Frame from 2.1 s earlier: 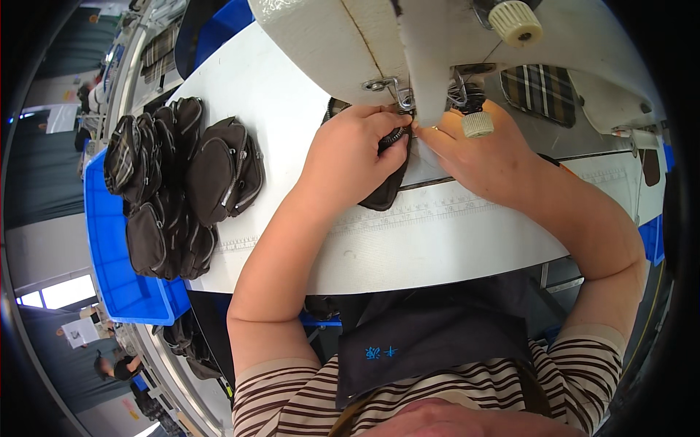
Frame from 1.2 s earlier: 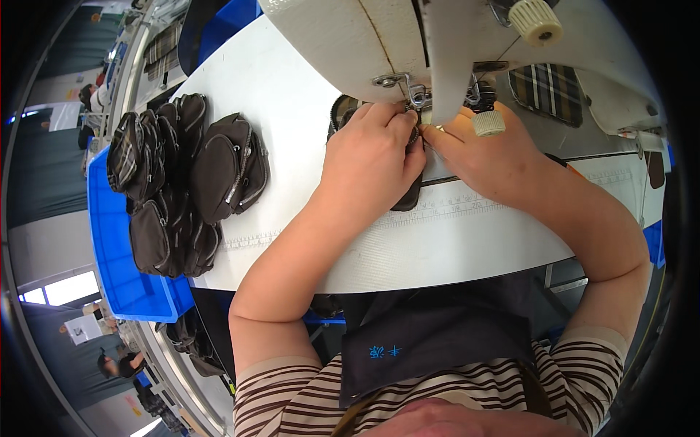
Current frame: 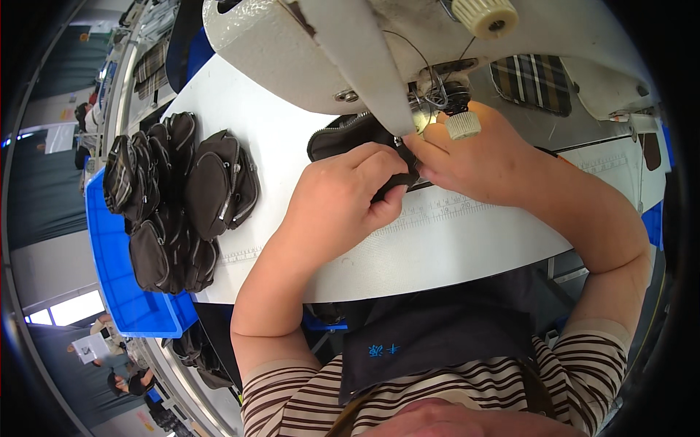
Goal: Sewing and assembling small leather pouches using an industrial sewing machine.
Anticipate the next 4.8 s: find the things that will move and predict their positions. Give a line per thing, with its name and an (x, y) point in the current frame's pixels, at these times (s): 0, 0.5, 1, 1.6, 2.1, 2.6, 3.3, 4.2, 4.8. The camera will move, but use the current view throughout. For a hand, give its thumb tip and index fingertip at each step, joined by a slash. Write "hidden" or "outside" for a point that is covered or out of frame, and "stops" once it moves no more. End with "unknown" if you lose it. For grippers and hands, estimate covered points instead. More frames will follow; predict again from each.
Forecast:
dark brown zippered pouch: (361, 144) (390, 187) (394, 172) (354, 140) (365, 136) (355, 116) (265, 287) hidden hidden
dark brown zippered pouch: (217, 185) (217, 185) (217, 185) (217, 185) (217, 185) (217, 185) (217, 185) (217, 185) (201, 194)
plaid fabric panel: (532, 83) (532, 83) (532, 83) (532, 83) (532, 83) (532, 83) (532, 83) (532, 83) (513, 48)
left hand: (390, 191)/(394, 169) (395, 154)/(399, 125) (394, 146)/(388, 117) (400, 149)/(395, 127) (385, 132)/(382, 118) (345, 99)/(304, 65) (243, 280)/(217, 265) (224, 250)/(192, 234) (188, 201)/(186, 191)
right hand: (434, 160)/(434, 157) (439, 182)/(433, 170) (439, 165)/(421, 145) (431, 182)/(422, 156) (427, 168)/(416, 143) (429, 155)/(415, 132) (440, 123)/(426, 112) (434, 159)/(418, 146) (527, 60)/(535, 62)

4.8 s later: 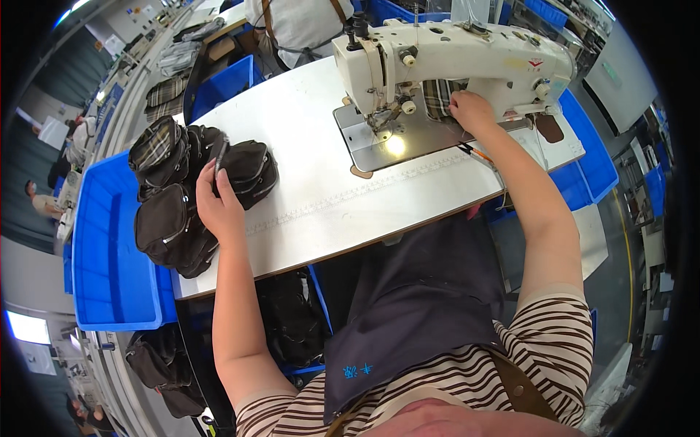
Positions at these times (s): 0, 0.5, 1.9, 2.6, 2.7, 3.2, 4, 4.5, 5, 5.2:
dark brown zippered pouch: (238, 166) (322, 198) (366, 247) (384, 251) (382, 255) (375, 239) (346, 201) (354, 191) stops
plaid fabric panel: (441, 99) (431, 137) (381, 157) (381, 157) (381, 157) (381, 157) (380, 180) (382, 162) hidden hidden
left hand: (225, 170)/(222, 166) (319, 170)/(308, 160) (372, 240)/(369, 241) (381, 223)/(375, 238) (378, 223)/(372, 238) (360, 201)/(360, 218) (362, 153)/(359, 158) (365, 146)/(351, 162) (368, 159)/(354, 157) (367, 161)/(361, 155)
right hand: (451, 106)/(456, 106) (448, 141)/(449, 136) (381, 244)/(390, 243) (378, 240)/(381, 238) (382, 242)/(387, 241) (384, 230)/(391, 233) (384, 217)/(375, 194) (392, 196)/(384, 190) (400, 195)/(397, 187) (394, 198)/(393, 190)

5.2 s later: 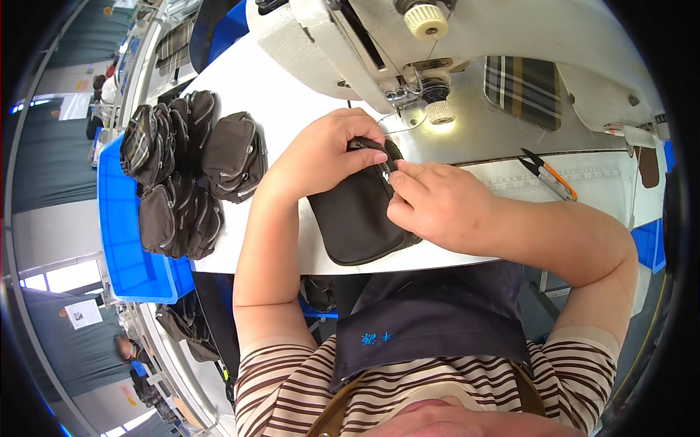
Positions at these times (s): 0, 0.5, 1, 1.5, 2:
dark brown zippered pouch: (359, 208) (372, 213) (367, 209) (368, 209) (375, 213)
left hand: (383, 154)/(376, 141) (383, 154)/(381, 145) (382, 148)/(373, 128) (385, 145)/(376, 128) (383, 159)/(393, 148)
right hand: (414, 213)/(413, 204) (431, 217)/(425, 198) (422, 220)/(420, 202) (422, 220)/(421, 202) (431, 221)/(424, 201)

